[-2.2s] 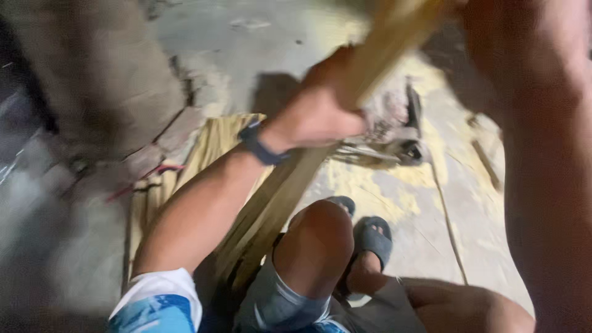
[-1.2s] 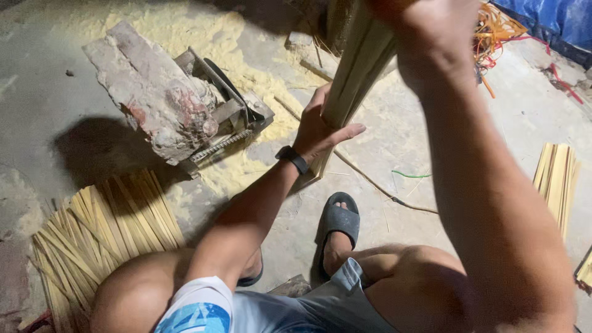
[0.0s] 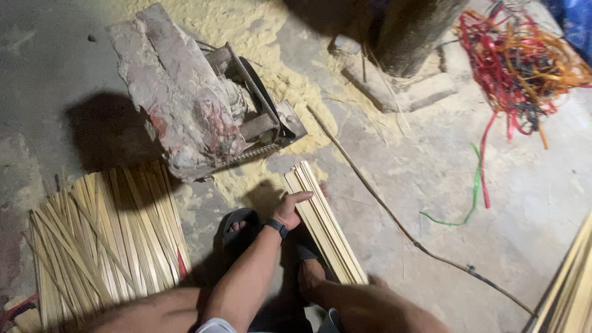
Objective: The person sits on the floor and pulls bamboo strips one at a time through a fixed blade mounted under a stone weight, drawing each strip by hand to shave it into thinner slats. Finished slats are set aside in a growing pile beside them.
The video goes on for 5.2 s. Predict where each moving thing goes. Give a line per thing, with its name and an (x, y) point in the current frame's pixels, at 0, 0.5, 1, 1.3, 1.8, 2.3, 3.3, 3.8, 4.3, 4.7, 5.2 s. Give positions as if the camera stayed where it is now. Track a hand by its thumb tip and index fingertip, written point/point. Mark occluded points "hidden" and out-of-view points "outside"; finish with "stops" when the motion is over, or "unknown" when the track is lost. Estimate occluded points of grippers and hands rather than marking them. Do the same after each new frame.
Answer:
bundle of long bamboo strips: (333, 242) (323, 231) (313, 224) (312, 219) stops
left hand: (311, 193)/(320, 184) (309, 190)/(314, 187) (297, 182)/(298, 177) (293, 182)/(293, 182) (298, 177)/(301, 174) (294, 179)/(294, 174) (299, 178)/(298, 177) (295, 179)/(296, 176) (300, 172)/(301, 172) stops
right hand: (359, 275)/(363, 257) (327, 213)/(328, 210) (309, 177)/(308, 167) (301, 170)/(302, 158) (322, 195)/(320, 186) (305, 173)/(303, 159) (319, 183)/(317, 170) (302, 171)/(303, 163) (320, 195)/(319, 188) (301, 171)/(302, 157) (320, 192)/(316, 184)

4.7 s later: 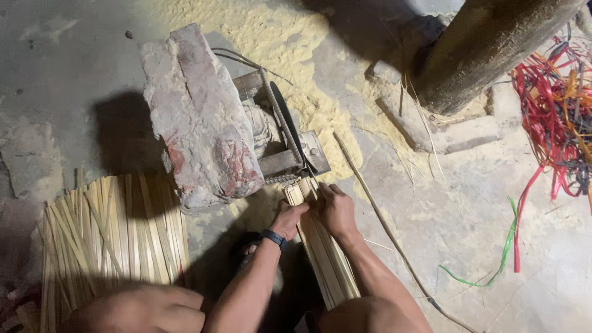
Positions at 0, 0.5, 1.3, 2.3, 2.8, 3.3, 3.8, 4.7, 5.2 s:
left hand: (311, 202)/(313, 200) (315, 202)/(316, 199) (314, 202)/(316, 200) (315, 203)/(308, 199) (310, 203)/(310, 201) (314, 205)/(316, 195) (316, 202)/(315, 198) (313, 202)/(296, 196) (309, 201)/(310, 193)
right hand: (317, 201)/(320, 186) (334, 225)/(331, 216) (335, 234)/(336, 217) (334, 223)/(332, 214) (322, 202)/(323, 189) (332, 211)/(330, 202) (334, 222)/(336, 206) (337, 215)/(335, 205) (347, 228)/(349, 216)

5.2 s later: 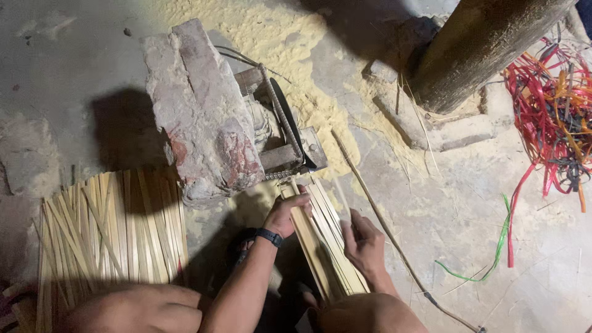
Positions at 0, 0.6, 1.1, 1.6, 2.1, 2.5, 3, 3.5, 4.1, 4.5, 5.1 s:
left hand: (307, 198)/(309, 191) (308, 201)/(303, 195) (310, 200)/(315, 196) (311, 202)/(306, 193) (312, 201)/(314, 195) (314, 202)/(316, 195) (310, 199)/(309, 195) (312, 197)/(312, 193) (311, 198)/(295, 199) (313, 196)/(315, 191) (311, 197)/(312, 196)
right hand: (345, 224)/(347, 213) (320, 200)/(321, 196) (334, 218)/(331, 212) (336, 217)/(335, 206) (330, 226)/(328, 222) (328, 232)/(325, 227) (331, 206)/(329, 199) (338, 221)/(338, 207) (321, 197)/(323, 193) (333, 225)/(334, 213) (332, 209)/(329, 197)

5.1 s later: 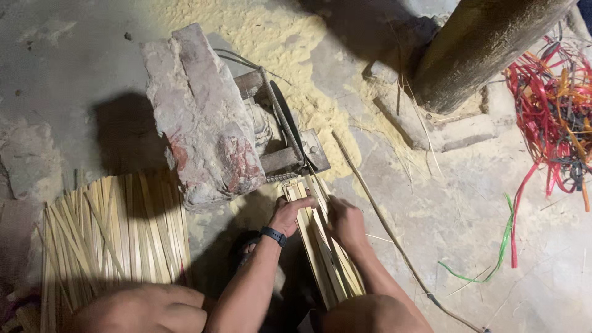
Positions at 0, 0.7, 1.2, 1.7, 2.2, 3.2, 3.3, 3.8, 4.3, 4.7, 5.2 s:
bundle of long bamboo strips: (327, 250) (325, 250) (326, 252) (360, 308) (356, 310) (322, 252) stops
left hand: (313, 199)/(314, 198) (310, 203)/(311, 197) (312, 202)/(313, 192) (286, 203)/(285, 197) (287, 202)/(282, 195) (307, 205)/(305, 196) (309, 204)/(301, 198) (314, 206)/(313, 204) (309, 201)/(313, 199) (311, 199)/(312, 197) (313, 206)/(309, 199)
right hand: (334, 211)/(331, 199) (322, 204)/(323, 188) (330, 223)/(328, 210) (310, 221)/(314, 210) (306, 211)/(311, 199) (329, 213)/(326, 196) (324, 206)/(321, 188) (328, 231)/(330, 221) (331, 218)/(330, 200) (331, 213)/(331, 198) (326, 203)/(324, 190)

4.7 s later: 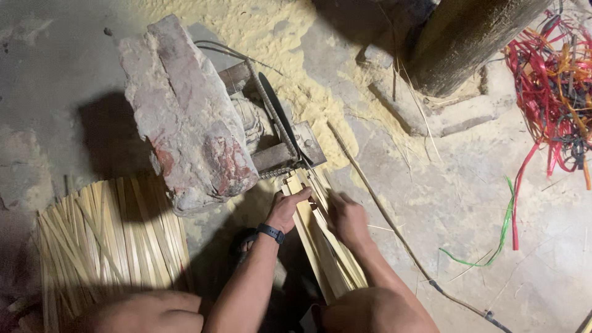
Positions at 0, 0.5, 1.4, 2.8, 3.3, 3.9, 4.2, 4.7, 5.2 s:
left hand: (309, 191)/(310, 189) (311, 198)/(307, 191) (310, 193)/(294, 191) (312, 188)/(299, 189) (309, 191)/(292, 189) (311, 193)/(301, 186) (314, 188)/(294, 186) (309, 184)/(298, 184) (310, 186)/(308, 185)
right hand: (330, 205)/(329, 190) (324, 195)/(322, 182) (338, 215)/(333, 200) (335, 220)/(337, 208) (318, 194)/(319, 183) (323, 199)/(322, 190) (334, 207)/(332, 192) (328, 204)/(326, 191) (336, 215)/(336, 202)

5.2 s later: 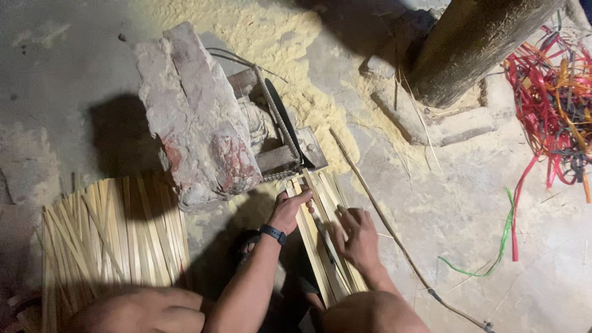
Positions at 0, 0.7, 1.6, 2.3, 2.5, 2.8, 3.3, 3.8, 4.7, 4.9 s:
left hand: (311, 192)/(309, 190) (312, 195)/(310, 191) (310, 192)/(308, 188) (309, 199)/(304, 189) (313, 198)/(308, 186) (318, 198)/(314, 184) (312, 194)/(306, 186) (313, 191)/(312, 185) (314, 201)/(315, 189) (310, 206)/(312, 194)
right hand: (336, 220)/(336, 207) (333, 215)/(333, 199) (323, 198)/(320, 183) (322, 197)/(319, 178) (344, 221)/(340, 209) (334, 228)/(339, 215) (328, 200)/(324, 194) (329, 225)/(328, 217) (335, 216)/(331, 206) (321, 201)/(324, 191)

